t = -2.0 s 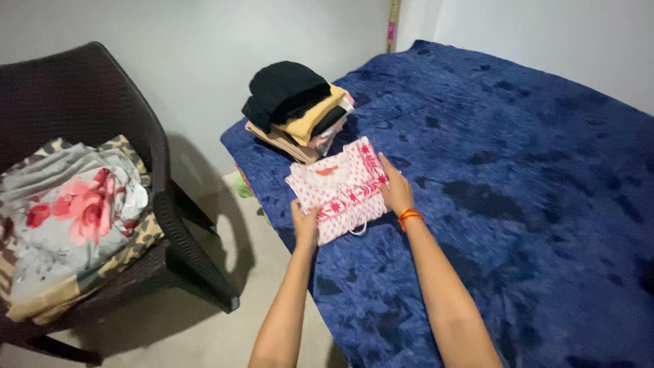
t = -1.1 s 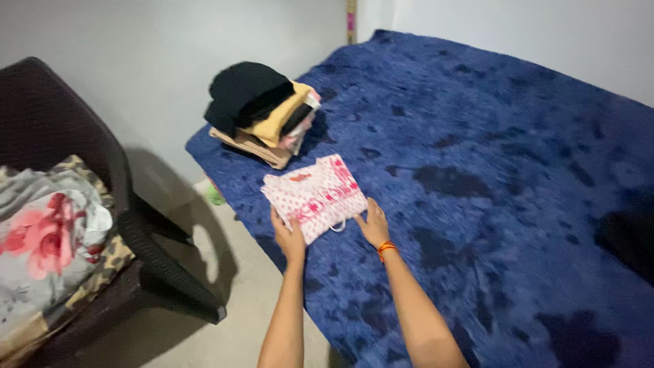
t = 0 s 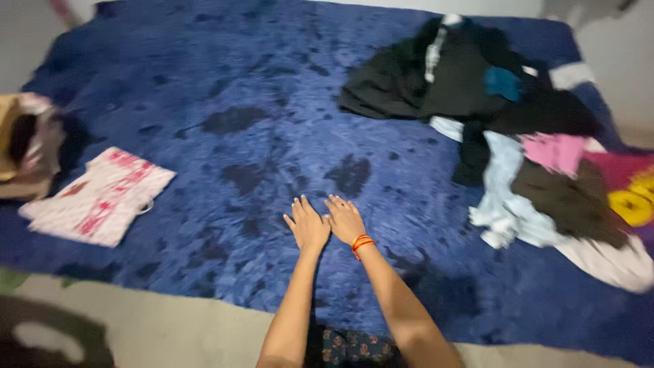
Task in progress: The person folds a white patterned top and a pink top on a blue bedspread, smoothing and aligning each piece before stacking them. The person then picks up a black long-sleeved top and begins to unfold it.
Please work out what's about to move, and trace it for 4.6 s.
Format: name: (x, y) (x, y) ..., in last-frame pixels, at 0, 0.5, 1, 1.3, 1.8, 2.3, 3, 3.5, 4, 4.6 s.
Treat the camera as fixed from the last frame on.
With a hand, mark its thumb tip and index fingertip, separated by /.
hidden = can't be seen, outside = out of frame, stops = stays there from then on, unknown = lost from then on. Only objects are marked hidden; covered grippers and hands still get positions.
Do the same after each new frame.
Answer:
pink short-sleeved top: (554, 152) (554, 152) (554, 152) (552, 139) (569, 109) (530, 110) (371, 176) (365, 189) (357, 192) (343, 98)
left hand: (323, 216)/(300, 198) (393, 202)/(388, 181) (430, 198)/(430, 184) (431, 205)/(431, 191) (412, 201)/(412, 188) (360, 197)/(360, 187) (338, 191)/(334, 184) (332, 200)/(328, 187) (309, 196)/(316, 192) (239, 89)/(249, 73)
right hand: (327, 217)/(326, 201) (395, 209)/(393, 197) (514, 166)/(535, 149) (545, 157)/(554, 146) (535, 116)/(556, 101) (480, 90)/(509, 63) (305, 199)/(295, 188) (386, 188)/(399, 169) (423, 184)/(428, 172) (478, 85)/(480, 64)

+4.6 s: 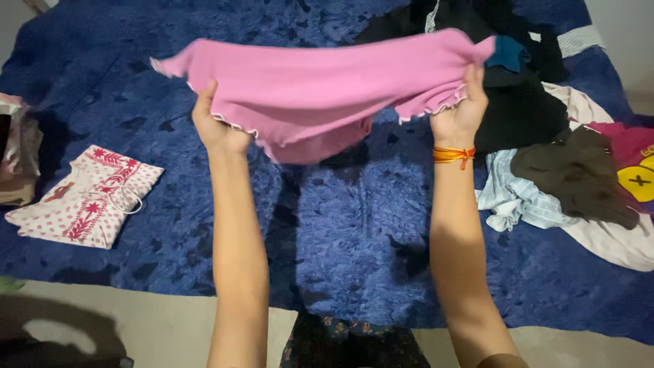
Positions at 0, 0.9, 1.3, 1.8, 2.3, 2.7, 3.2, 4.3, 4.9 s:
pink short-sleeved top: (327, 90) (343, 176) (342, 175) (344, 175) (344, 176) (342, 172) (337, 197) (337, 196) (341, 184)
left hand: (213, 85)/(223, 67) (277, 199)/(268, 194) (287, 199)/(280, 203) (288, 200)/(274, 196) (326, 221)/(305, 195) (324, 227)/(324, 224) (292, 252)/(296, 247) (267, 165)/(255, 167) (268, 130)/(263, 130)
right hand: (473, 68)/(474, 45) (425, 178)/(415, 173) (419, 179)/(410, 173) (416, 183)/(410, 176) (415, 184)/(413, 175) (422, 196)/(437, 174) (427, 232)/(414, 235) (365, 131)/(380, 124) (389, 115)/(390, 115)

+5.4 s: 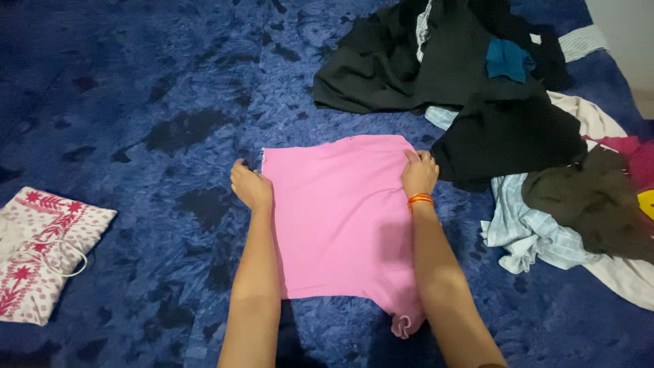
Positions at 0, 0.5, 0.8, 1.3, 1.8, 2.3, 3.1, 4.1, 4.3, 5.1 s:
pink short-sleeved top: (345, 220) (346, 225) (347, 222) (345, 236) (345, 239) (343, 229) (343, 213) (343, 218) (344, 219) (349, 232)
left hand: (256, 168)/(242, 159) (277, 173)/(258, 161) (275, 169)/(272, 166) (252, 210)/(260, 208) (256, 207)/(263, 199) (251, 163)/(253, 160) (278, 213)/(257, 193) (265, 258)/(249, 256) (260, 263)/(250, 260) (347, 325)/(356, 301)
right hand: (410, 155)/(407, 147) (404, 158)/(417, 149) (407, 149)/(405, 149) (411, 189)/(405, 189) (378, 203)/(370, 174) (401, 139)/(400, 128) (387, 191)/(414, 170) (416, 264)/(427, 236) (424, 268)/(417, 254) (453, 266)/(445, 250)

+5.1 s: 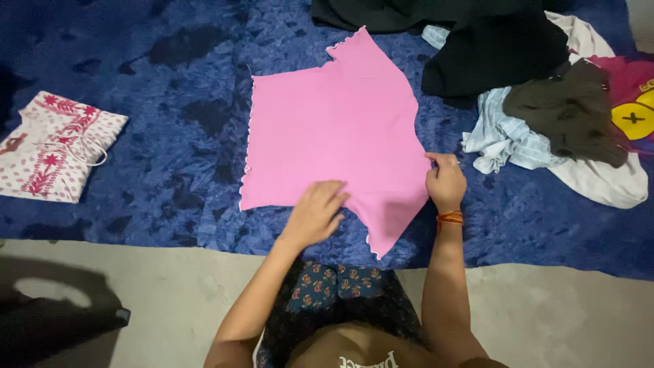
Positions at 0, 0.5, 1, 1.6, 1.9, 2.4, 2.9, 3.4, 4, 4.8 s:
pink short-sleeved top: (337, 139) (333, 139) (334, 125) (335, 125) (333, 127) (331, 133) (329, 132) (332, 130) (337, 141) (336, 141)
left hand: (336, 216)/(344, 193) (357, 208)/(371, 195) (337, 141)/(344, 145) (335, 154)/(335, 150) (329, 143)/(332, 150) (339, 159)/(329, 162) (323, 189)/(311, 183) (327, 189)/(321, 184) (325, 219)/(332, 213) (309, 170)/(287, 150)
right hand: (434, 170)/(428, 156) (414, 207)/(398, 179) (404, 146)/(405, 147) (407, 157)/(410, 154) (403, 154)/(409, 149) (388, 156)/(396, 154) (369, 151)/(378, 136) (376, 151)/(380, 125) (416, 168)/(395, 158) (369, 172)/(389, 147)

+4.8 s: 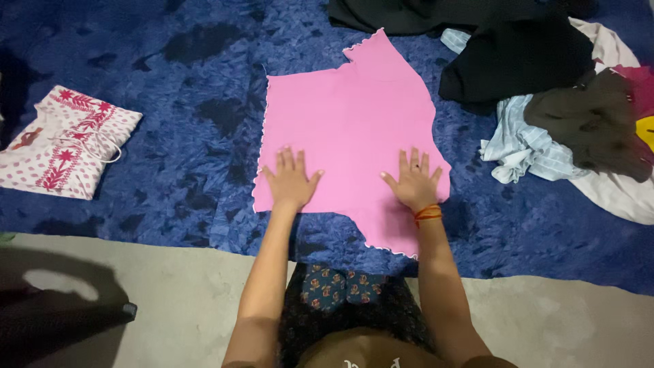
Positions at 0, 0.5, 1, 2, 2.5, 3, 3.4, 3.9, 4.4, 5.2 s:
pink short-sleeved top: (349, 143) (352, 147) (347, 153) (348, 155) (350, 149) (357, 147) (358, 147) (351, 147) (352, 139) (359, 131)
left hand: (321, 172)/(299, 150) (313, 183)/(300, 160) (361, 167)/(352, 142) (331, 130)/(309, 110) (355, 122)/(357, 100) (361, 92)/(353, 73) (361, 95)/(351, 73) (295, 113)/(272, 97) (290, 128)/(269, 112) (363, 218)/(373, 197)
right hand: (381, 176)/(403, 151) (397, 192)/(414, 159) (367, 164)/(370, 139) (377, 131)/(403, 110) (359, 122)/(364, 98) (367, 109)/(374, 85) (372, 108)/(382, 85) (397, 110)/(423, 91) (401, 122)/(421, 105) (458, 176)/(450, 155)

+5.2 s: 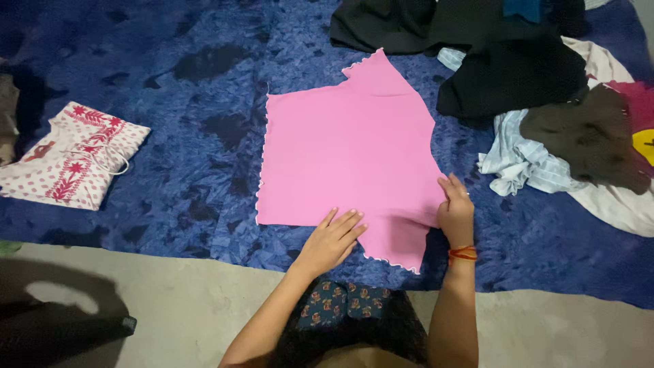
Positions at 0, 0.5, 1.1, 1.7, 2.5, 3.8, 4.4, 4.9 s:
pink short-sleeved top: (350, 156) (348, 159) (348, 140) (345, 142) (353, 154) (355, 153) (351, 155) (347, 139)
left hand: (354, 243)/(364, 223) (368, 242)/(391, 234) (331, 160)/(333, 168) (305, 217)/(302, 206) (315, 220)/(311, 214) (311, 213)/(311, 208) (296, 220)/(298, 212) (288, 182)/(294, 172)
right hand: (449, 200)/(440, 180) (423, 239)/(416, 197) (421, 165)/(410, 167) (390, 175)/(397, 165) (424, 251)/(406, 244) (425, 239)/(420, 236) (423, 238)/(417, 235) (423, 162)/(416, 162)

